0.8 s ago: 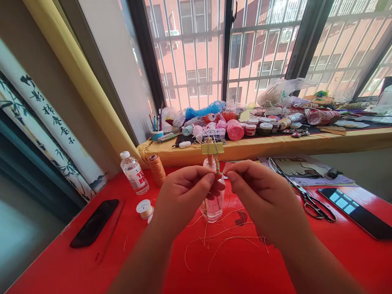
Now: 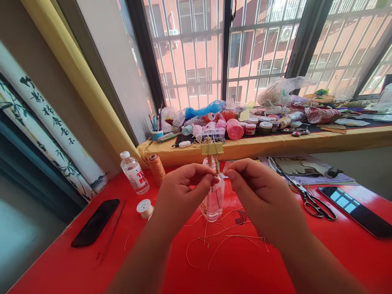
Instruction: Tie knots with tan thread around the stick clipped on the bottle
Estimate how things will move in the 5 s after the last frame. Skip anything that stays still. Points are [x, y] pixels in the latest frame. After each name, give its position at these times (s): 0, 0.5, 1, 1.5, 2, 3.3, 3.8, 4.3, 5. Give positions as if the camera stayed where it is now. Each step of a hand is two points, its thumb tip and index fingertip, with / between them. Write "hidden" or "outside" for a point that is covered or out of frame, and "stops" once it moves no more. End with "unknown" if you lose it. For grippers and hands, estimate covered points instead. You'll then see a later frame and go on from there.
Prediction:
left hand: [211, 176]/[215, 175] [207, 178]/[214, 178] [217, 179]/[215, 180] [213, 179]/[212, 182] [212, 178]/[212, 182] [212, 179]/[212, 182] [212, 173]/[210, 179] [213, 175]/[210, 178] [216, 175]/[217, 181]
right hand: [229, 170]/[225, 179] [223, 178]/[220, 183] [230, 174]/[225, 179] [231, 174]/[227, 183] [228, 173]/[224, 183] [235, 176]/[222, 182] [229, 177]/[226, 186] [231, 176]/[227, 187] [228, 176]/[228, 188]

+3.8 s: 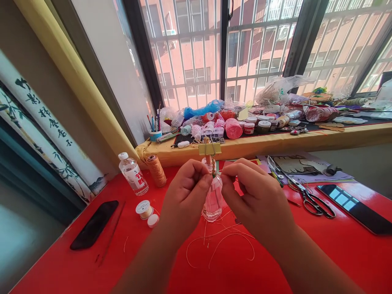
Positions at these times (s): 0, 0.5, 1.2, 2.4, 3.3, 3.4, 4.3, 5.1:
right hand: [227, 177]/[223, 186] [229, 176]/[224, 187] [225, 176]/[226, 188] [222, 175]/[217, 179] [216, 175]/[216, 179] [216, 177]/[214, 180] [216, 180]/[212, 184] [219, 181]/[215, 192]

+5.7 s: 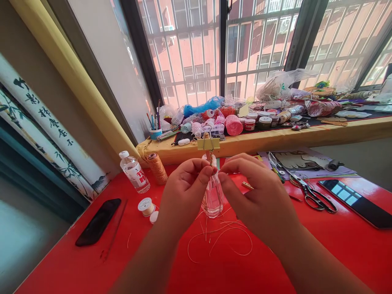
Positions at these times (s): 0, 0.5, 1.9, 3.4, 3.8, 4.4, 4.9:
left hand: [213, 165]/[212, 170] [216, 165]/[214, 172] [219, 175]/[215, 178] [204, 173]/[214, 172] [206, 169]/[209, 166] [216, 170]/[219, 170] [214, 174]/[217, 179]
right hand: [221, 173]/[219, 180] [223, 169]/[213, 165] [221, 172]/[217, 175] [226, 173]/[223, 172] [229, 174]/[221, 173] [231, 172]/[223, 173] [216, 170]/[209, 170]

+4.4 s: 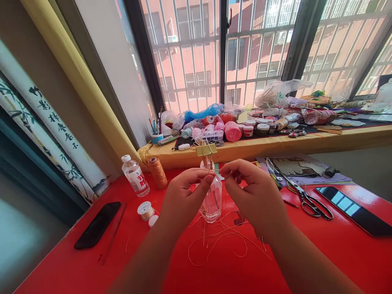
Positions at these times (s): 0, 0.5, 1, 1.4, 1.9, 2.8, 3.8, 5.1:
tan knotting thread: [217, 176] [210, 176] [214, 181] [212, 184] stops
left hand: [214, 175]/[217, 175] [212, 179]/[214, 184] [208, 186]/[211, 187] [211, 189]/[211, 194] [205, 186]/[202, 190] [207, 183]/[204, 184] [218, 190]/[210, 188] [213, 186]/[210, 189]
right hand: [228, 177]/[220, 178] [213, 175]/[207, 175] [217, 172]/[217, 172] [210, 179]/[213, 185] [210, 179]/[213, 185] [213, 178]/[215, 186] [212, 182]/[211, 187] [215, 185]/[207, 189]

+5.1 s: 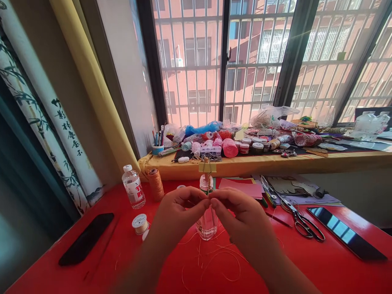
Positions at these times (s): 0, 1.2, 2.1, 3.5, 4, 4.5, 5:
tan knotting thread: [209, 198] [212, 196] [210, 200] [209, 197] [207, 192] [204, 192] [203, 193]
left hand: [213, 200]/[209, 203] [210, 195]/[211, 197] [208, 200]/[208, 197] [206, 194]/[206, 198] [205, 196]/[200, 198] [205, 189]/[206, 195] [203, 196]/[197, 199]
right hand: [214, 200]/[207, 203] [218, 198]/[211, 198] [209, 202]/[213, 206] [214, 199]/[214, 212] [204, 191]/[212, 196] [199, 187]/[212, 195] [199, 189]/[212, 192]

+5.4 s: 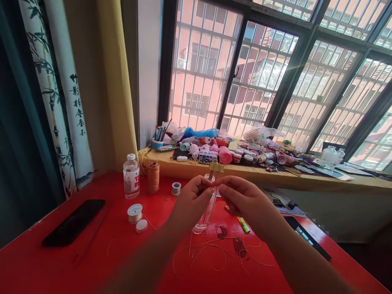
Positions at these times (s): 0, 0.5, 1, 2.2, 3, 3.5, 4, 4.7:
tan knotting thread: [216, 187] [216, 190] [212, 195] [203, 189] [211, 193] [206, 194] [206, 195] [211, 196]
left hand: [214, 189]/[211, 190] [215, 190]/[214, 190] [214, 184]/[217, 191] [204, 184]/[204, 184] [213, 191]/[211, 194] [210, 187]/[209, 193] [208, 190]/[206, 195] [213, 192]/[212, 194]
right hand: [216, 185]/[215, 188] [241, 206]/[236, 196] [210, 199]/[210, 203] [205, 189]/[202, 196] [207, 193]/[212, 198] [206, 196]/[201, 202] [219, 209]/[207, 203] [210, 198]/[218, 217]

